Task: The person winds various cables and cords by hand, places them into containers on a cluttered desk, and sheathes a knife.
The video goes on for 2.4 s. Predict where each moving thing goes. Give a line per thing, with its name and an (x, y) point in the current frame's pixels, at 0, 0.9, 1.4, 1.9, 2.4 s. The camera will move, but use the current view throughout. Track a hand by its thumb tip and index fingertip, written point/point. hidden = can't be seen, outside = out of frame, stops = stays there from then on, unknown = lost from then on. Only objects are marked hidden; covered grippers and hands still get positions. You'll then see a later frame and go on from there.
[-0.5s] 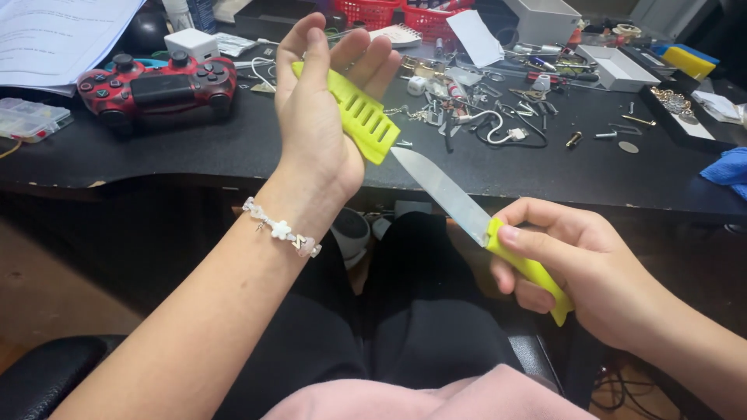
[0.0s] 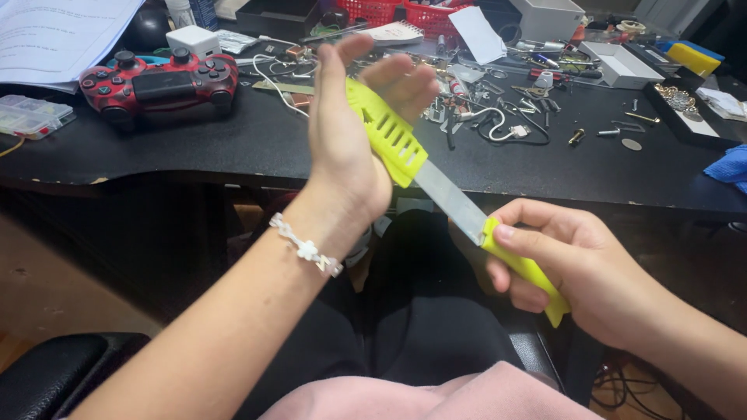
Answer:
knife with lime-green handle: (486, 232) (499, 235) (506, 233) (549, 180) (537, 74)
lime-green slotted knife sheath: (384, 131) (460, 183) (471, 178) (528, 118) (511, 56)
left hand: (327, 44)/(372, 41) (407, 108)/(463, 115) (457, 115)/(490, 123) (427, 61)/(465, 67) (394, 8)/outside
right hand: (493, 231)/(495, 248) (507, 216)/(506, 243) (512, 212)/(478, 218) (553, 164)/(536, 172) (535, 75)/(530, 67)

